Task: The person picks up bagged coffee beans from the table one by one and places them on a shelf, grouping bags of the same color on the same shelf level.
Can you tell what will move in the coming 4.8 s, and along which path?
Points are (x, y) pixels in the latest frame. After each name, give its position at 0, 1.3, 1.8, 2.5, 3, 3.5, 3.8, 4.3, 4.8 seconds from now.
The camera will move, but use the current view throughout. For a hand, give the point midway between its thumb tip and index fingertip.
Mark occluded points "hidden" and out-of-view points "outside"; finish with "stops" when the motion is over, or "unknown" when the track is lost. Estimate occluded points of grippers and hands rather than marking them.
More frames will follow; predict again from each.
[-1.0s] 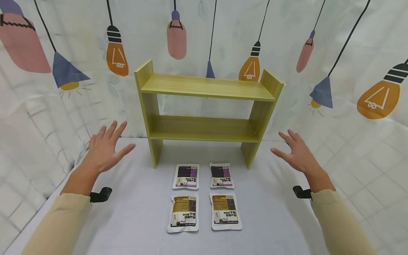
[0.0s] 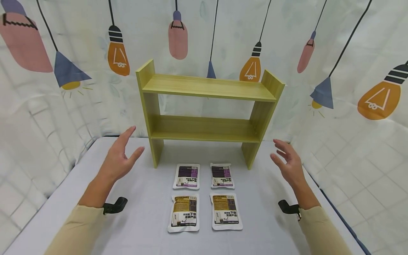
left hand: (131, 138) (136, 118) (139, 114) (139, 111) stops
right hand: (268, 149) (242, 158) (233, 160) (224, 163) (221, 166) (218, 171) (216, 174) stops

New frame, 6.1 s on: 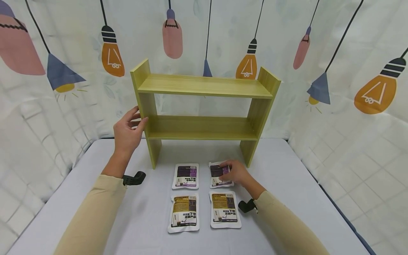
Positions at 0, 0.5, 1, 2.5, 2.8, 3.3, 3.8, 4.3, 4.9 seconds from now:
purple and white coffee bag: (221, 174) (221, 174) (221, 174) (223, 171) (224, 170) (224, 169) (225, 168) (229, 164) (232, 159)
right hand: (213, 174) (213, 173) (213, 174) (217, 170) (218, 169) (218, 168) (220, 166) (225, 163) (228, 157)

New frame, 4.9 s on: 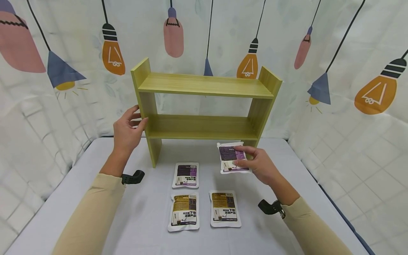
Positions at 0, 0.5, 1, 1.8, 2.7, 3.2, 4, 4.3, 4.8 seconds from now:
purple and white coffee bag: (233, 158) (234, 154) (237, 148) (239, 140) (242, 128) (245, 119) (247, 106) (246, 101) (245, 98)
right hand: (229, 156) (229, 152) (233, 146) (235, 138) (239, 125) (242, 116) (245, 102) (244, 97) (243, 96)

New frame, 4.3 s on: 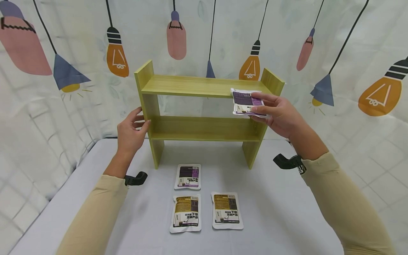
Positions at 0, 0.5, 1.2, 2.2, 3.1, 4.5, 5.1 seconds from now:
purple and white coffee bag: (248, 103) (247, 100) (245, 96) (244, 91) (241, 88) stops
right hand: (246, 99) (245, 97) (245, 96) (244, 92) stops

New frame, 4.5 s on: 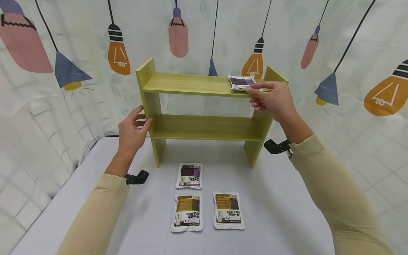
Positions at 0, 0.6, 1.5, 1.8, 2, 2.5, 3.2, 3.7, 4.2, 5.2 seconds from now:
right hand: (243, 87) (243, 89) (237, 112) (228, 121) (222, 127) (208, 142) (197, 153) (193, 161) (190, 166) (185, 172)

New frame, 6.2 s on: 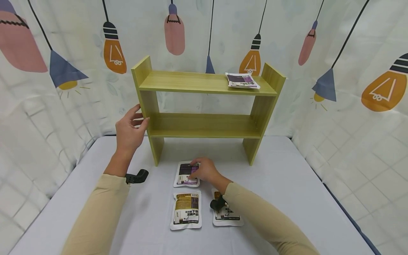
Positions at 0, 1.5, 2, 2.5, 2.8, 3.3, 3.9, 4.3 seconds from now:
purple and white coffee bag: (187, 174) (187, 169) (188, 168) (188, 166) (187, 165) (187, 164) (186, 161) (186, 157)
right hand: (182, 173) (182, 168) (183, 166) (184, 164) (183, 164) (183, 161) (184, 159) (185, 155)

